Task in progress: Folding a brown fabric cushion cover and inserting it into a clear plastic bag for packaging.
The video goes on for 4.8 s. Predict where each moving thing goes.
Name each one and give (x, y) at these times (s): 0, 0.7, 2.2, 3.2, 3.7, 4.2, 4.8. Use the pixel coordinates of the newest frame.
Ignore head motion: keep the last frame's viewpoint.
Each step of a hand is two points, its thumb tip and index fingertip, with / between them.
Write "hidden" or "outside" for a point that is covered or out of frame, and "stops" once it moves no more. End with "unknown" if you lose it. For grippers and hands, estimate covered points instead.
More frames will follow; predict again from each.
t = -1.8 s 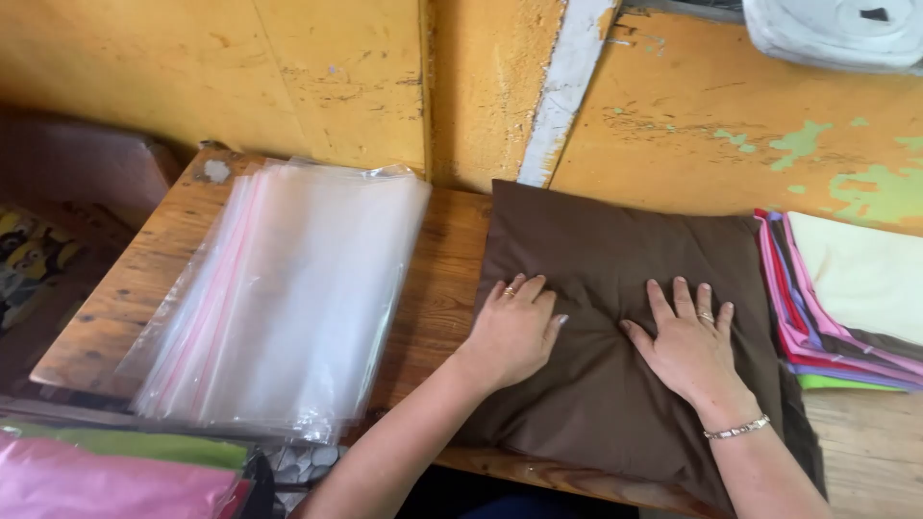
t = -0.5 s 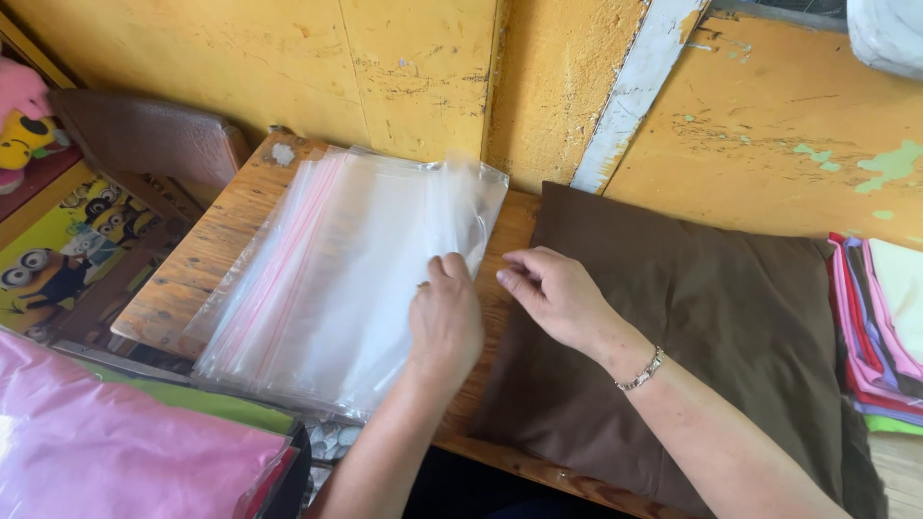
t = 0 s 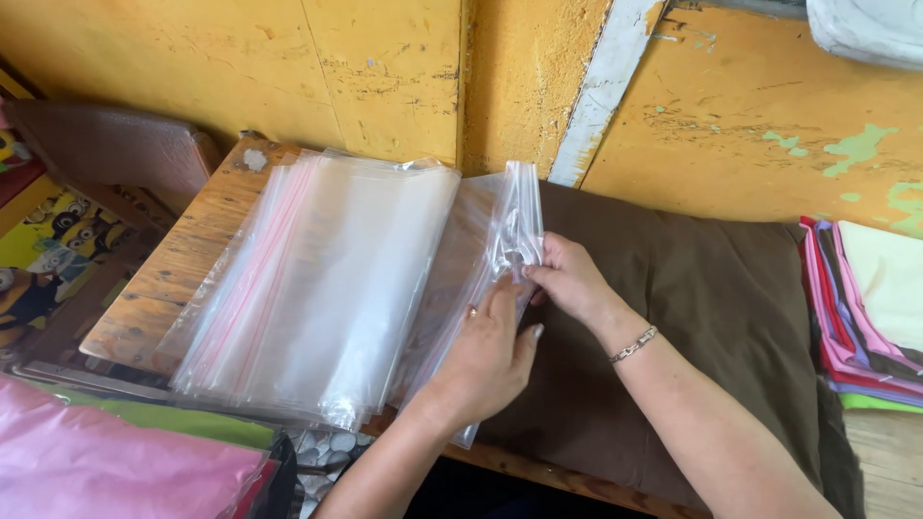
clear plastic zip bag: (447, 296) (459, 303) (564, 324) (561, 303) (568, 303) (563, 296) (565, 286)
left hand: (539, 330)/(520, 291) (471, 281)/(434, 292) (657, 332)/(639, 315) (620, 278)/(602, 281) (609, 267)/(573, 245) (561, 263)/(547, 241) (549, 256)/(539, 237)
right hand: (523, 271)/(523, 257) (535, 273)/(530, 255) (689, 320)/(691, 299) (646, 284)/(647, 281) (681, 299)/(670, 280) (743, 261)/(698, 286) (627, 272)/(646, 210)

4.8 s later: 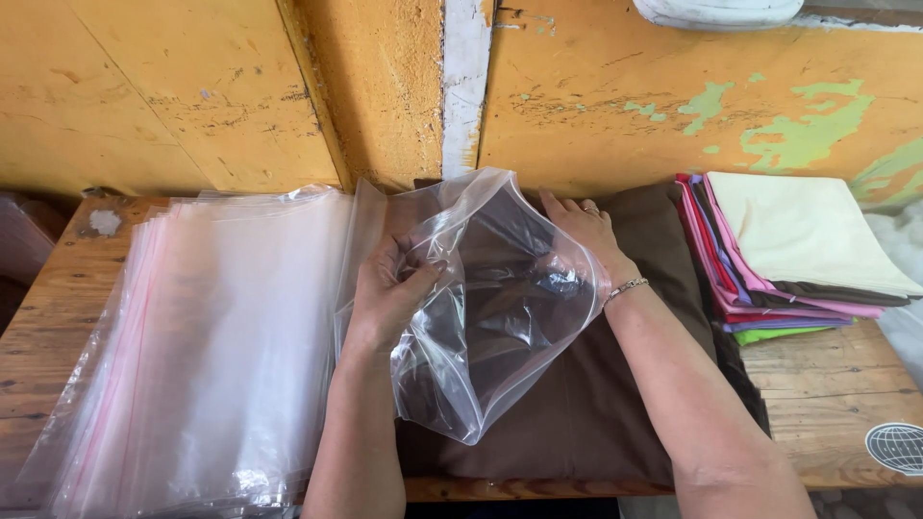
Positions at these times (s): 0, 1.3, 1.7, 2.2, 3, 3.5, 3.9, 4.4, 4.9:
brown fabric cushion: (570, 329) (635, 287) (695, 310) (710, 383) (678, 346) (679, 334) (677, 332) (685, 344) (695, 350)
clear plastic zip bag: (459, 303) (432, 297) (439, 319) (456, 318) (457, 284) (459, 290) (455, 282) stops
left hand: (442, 271)/(429, 252) (422, 246)/(402, 229) (497, 292)/(491, 260) (521, 281)/(516, 248) (532, 307)/(530, 268) (494, 316)/(507, 280) (516, 332)/(509, 309) (522, 324)/(496, 321) (508, 315)/(488, 313)
right hand: (538, 258)/(542, 194) (697, 322)/(684, 261) (809, 337)/(752, 238) (718, 369)/(652, 331) (671, 319)/(653, 278) (673, 284)/(657, 250) (666, 281)/(653, 250) (692, 293)/(650, 227) (699, 294)/(649, 242)

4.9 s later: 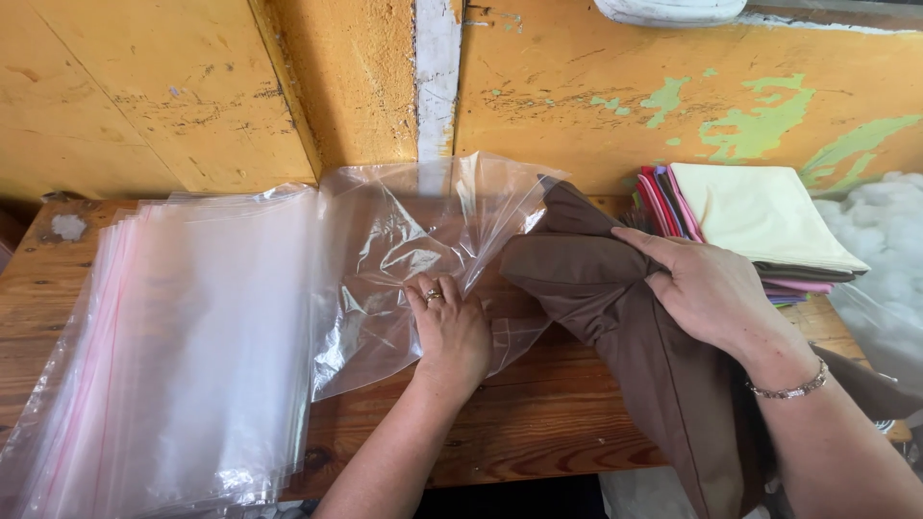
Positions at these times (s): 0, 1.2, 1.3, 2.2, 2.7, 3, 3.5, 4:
brown fabric cushion: (663, 329) (660, 330) (650, 325) (599, 301) (583, 309) (576, 314) (551, 297) (540, 301)
clear plastic zip bag: (430, 271) (429, 276) (432, 269) (439, 271) (423, 263) (425, 260) (418, 261) (399, 274)
left hand: (488, 306)/(468, 305) (531, 339)/(537, 324) (544, 342)/(554, 319) (554, 326)/(557, 285) (519, 305)/(516, 288) (504, 311)/(516, 282) (543, 308)/(524, 321) (554, 280)/(523, 242)
right hand: (665, 275)/(617, 228) (565, 298)/(557, 293) (548, 311)/(549, 321) (606, 317)/(600, 292) (578, 339)/(624, 241) (583, 438)/(636, 309) (621, 353)/(609, 323) (622, 348)/(612, 317)

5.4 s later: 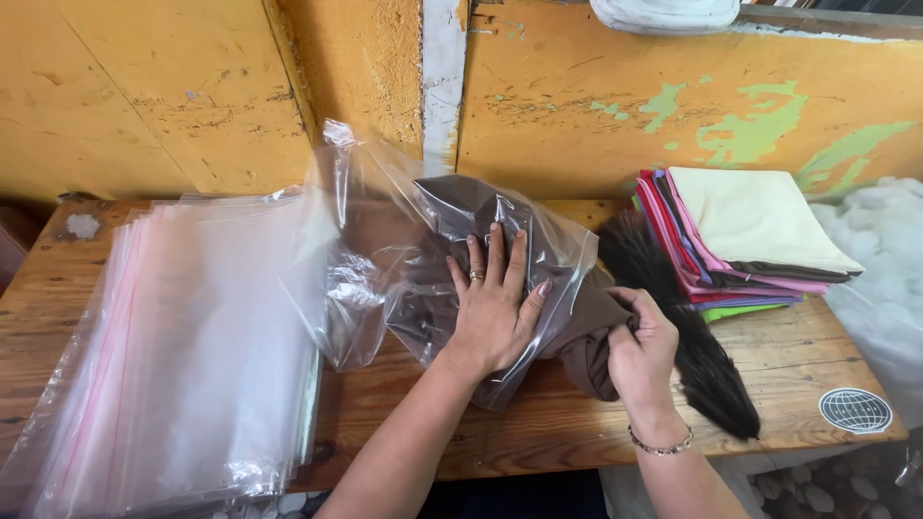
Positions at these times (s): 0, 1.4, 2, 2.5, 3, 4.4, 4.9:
brown fabric cushion: (512, 288) (497, 233) (488, 280) (469, 261) (468, 269) (492, 271) (453, 262)
clear plastic zip bag: (440, 267) (439, 225) (438, 259) (427, 254) (424, 257) (464, 270) (446, 268)
left hand: (546, 286)/(523, 232) (581, 326)/(582, 246) (550, 274)/(522, 218) (563, 296)/(549, 236) (552, 281)/(526, 221) (575, 303)/(559, 239) (592, 324)/(574, 248)
right hand: (617, 326)/(599, 292) (600, 272)/(599, 248) (606, 343)/(594, 304) (561, 293)/(559, 279) (574, 324)/(574, 265) (605, 303)/(605, 289) (596, 293)/(593, 274)

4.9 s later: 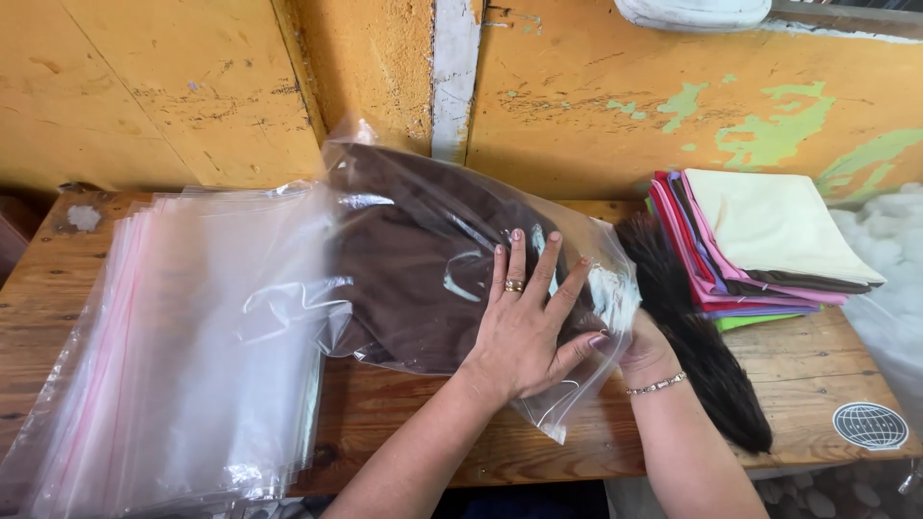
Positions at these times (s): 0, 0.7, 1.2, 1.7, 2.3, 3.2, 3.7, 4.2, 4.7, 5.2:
brown fabric cushion: (461, 267) (527, 281) (447, 274) (511, 266) (540, 269) (509, 281) (505, 291) (516, 302) (501, 293) (484, 286)
clear plastic zip bag: (454, 277) (483, 289) (456, 284) (494, 274) (539, 288) (520, 299) (515, 303) (521, 313) (510, 308) (506, 314)
left hand: (606, 341)/(589, 259) (590, 320)/(561, 246) (624, 370)/(607, 276) (588, 311)/(540, 237) (585, 319)/(585, 258) (570, 310)/(536, 239) (569, 309)/(532, 248) (575, 310)/(532, 241) (558, 296)/(523, 236) (571, 312)/(536, 243)
right hand: (607, 301)/(605, 282) (666, 278)/(661, 260) (674, 299)/(658, 283) (654, 355)/(630, 335) (658, 397)/(619, 369) (662, 385)/(611, 359) (600, 277)/(625, 248) (658, 306)/(652, 288) (613, 312)/(628, 311) (551, 345)/(568, 346)

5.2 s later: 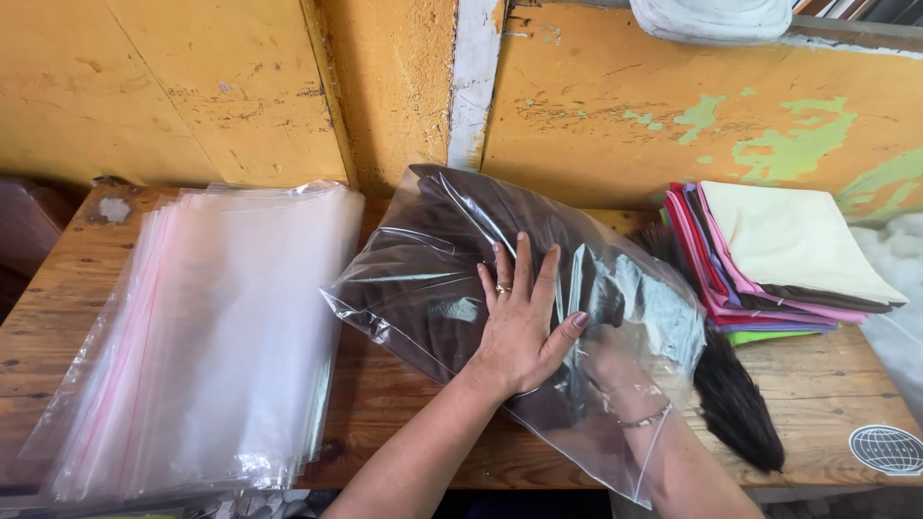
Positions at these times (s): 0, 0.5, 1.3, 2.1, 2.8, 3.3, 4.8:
brown fabric cushion: (498, 288) (499, 296) (507, 310) (514, 344) (520, 310) (516, 340) (500, 303)
clear plastic zip bag: (519, 314) (513, 313) (528, 330) (530, 356) (526, 318) (527, 348) (499, 300)
left hand: (585, 315)/(552, 246) (554, 297)/(514, 259) (527, 303)/(490, 268) (539, 350)/(512, 302) (531, 249)/(498, 215) (525, 309)/(482, 266) (502, 228)/(460, 208)
right hand: (562, 350)/(579, 353) (553, 322)/(589, 332) (627, 305)/(675, 311) (618, 306)/(647, 315) (600, 262)/(652, 255) (629, 289)/(653, 289) (599, 287)/(632, 269)

